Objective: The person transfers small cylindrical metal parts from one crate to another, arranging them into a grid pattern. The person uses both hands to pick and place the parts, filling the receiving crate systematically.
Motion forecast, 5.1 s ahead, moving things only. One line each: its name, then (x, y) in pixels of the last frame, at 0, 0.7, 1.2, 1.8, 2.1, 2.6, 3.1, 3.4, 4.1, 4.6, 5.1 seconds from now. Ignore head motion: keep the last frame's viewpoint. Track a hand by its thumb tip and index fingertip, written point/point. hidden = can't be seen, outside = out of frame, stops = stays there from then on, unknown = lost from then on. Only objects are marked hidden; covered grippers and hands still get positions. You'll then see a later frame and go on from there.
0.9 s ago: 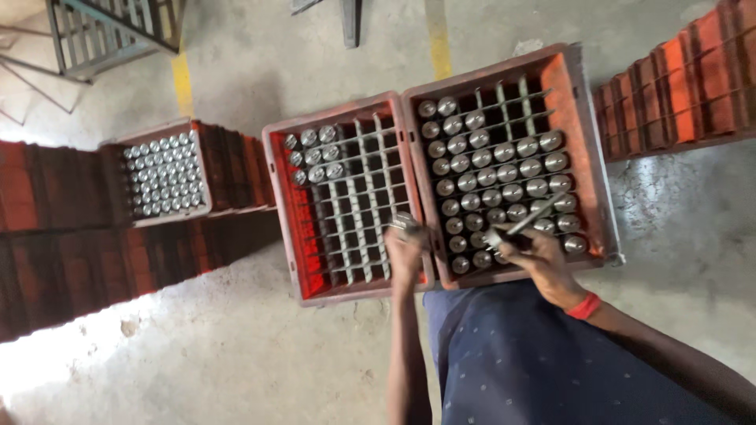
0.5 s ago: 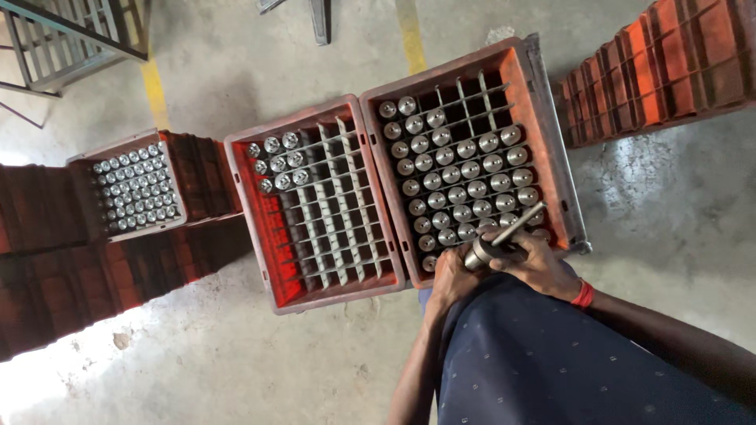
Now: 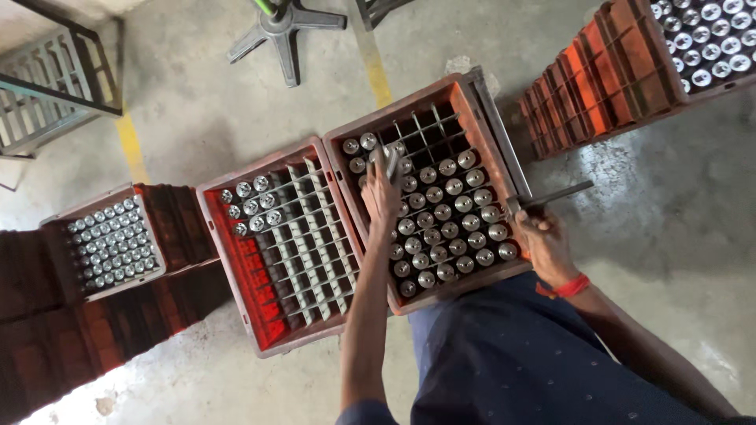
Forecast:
metal gauge tool with long rod handle: (543, 198) (519, 242) (486, 244) (479, 253) (532, 204) (527, 226) (498, 248) (489, 254) (484, 253) (555, 203) (532, 225)
shiny cylindrical metal part: (391, 161) (387, 132) stops
shiny cylindrical metal part: (273, 217) (273, 218) (292, 257) (457, 281) (434, 224) (421, 158) stops
shiny cylindrical metal part: (256, 223) (256, 223) (256, 223) (256, 223) (256, 223) (256, 223) (257, 223) (245, 264) (453, 280) (427, 201) (413, 142)
left hand: (399, 164)/(383, 148) (284, 213)/(263, 211) (290, 268)/(290, 247) (472, 286)/(463, 270) (452, 233)/(432, 212) (396, 194)/(404, 172) (269, 223)/(248, 216) (256, 261)/(239, 255) (462, 282)/(449, 270) (439, 202)/(418, 184) (399, 169)/(397, 151)
right hand: (519, 217)/(519, 217) (500, 261)/(498, 251) (471, 264)/(468, 257) (472, 285)/(460, 260) (509, 228)/(504, 216) (507, 247)/(512, 247) (481, 267)/(480, 258) (466, 276)/(463, 260) (468, 285)/(460, 260) (526, 226)/(522, 215) (511, 247)/(510, 236)

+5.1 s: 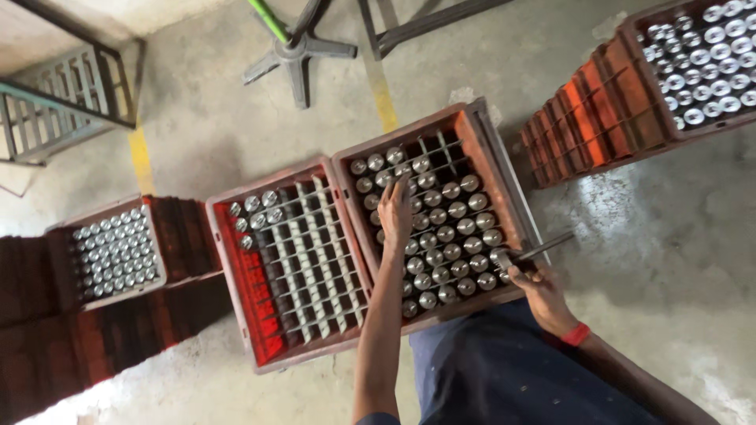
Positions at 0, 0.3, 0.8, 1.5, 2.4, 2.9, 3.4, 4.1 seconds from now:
metal gauge tool with long rod handle: (535, 250) (537, 262) (509, 272) (473, 275) (565, 243) (541, 262) (513, 272) (474, 272)
shiny cylindrical metal part: (246, 242) (246, 242) (232, 254) (443, 305) (409, 153) stops
shiny cylindrical metal part: (274, 215) (274, 215) (274, 215) (274, 215) (274, 215) (275, 216) (272, 250) (454, 303)
left hand: (405, 190)/(404, 174) (282, 239)/(271, 229) (241, 256)/(227, 257) (457, 309)/(444, 297) (415, 166)/(409, 142) (292, 220)/(276, 215) (283, 247)/(266, 241) (463, 309)/(452, 291)
right hand: (514, 271)/(512, 260) (513, 283)/(520, 286) (483, 293)/(483, 285) (459, 307)/(452, 283) (538, 258)/(535, 262) (516, 283)/(515, 287) (490, 293)/(488, 284) (462, 306)/(455, 281)

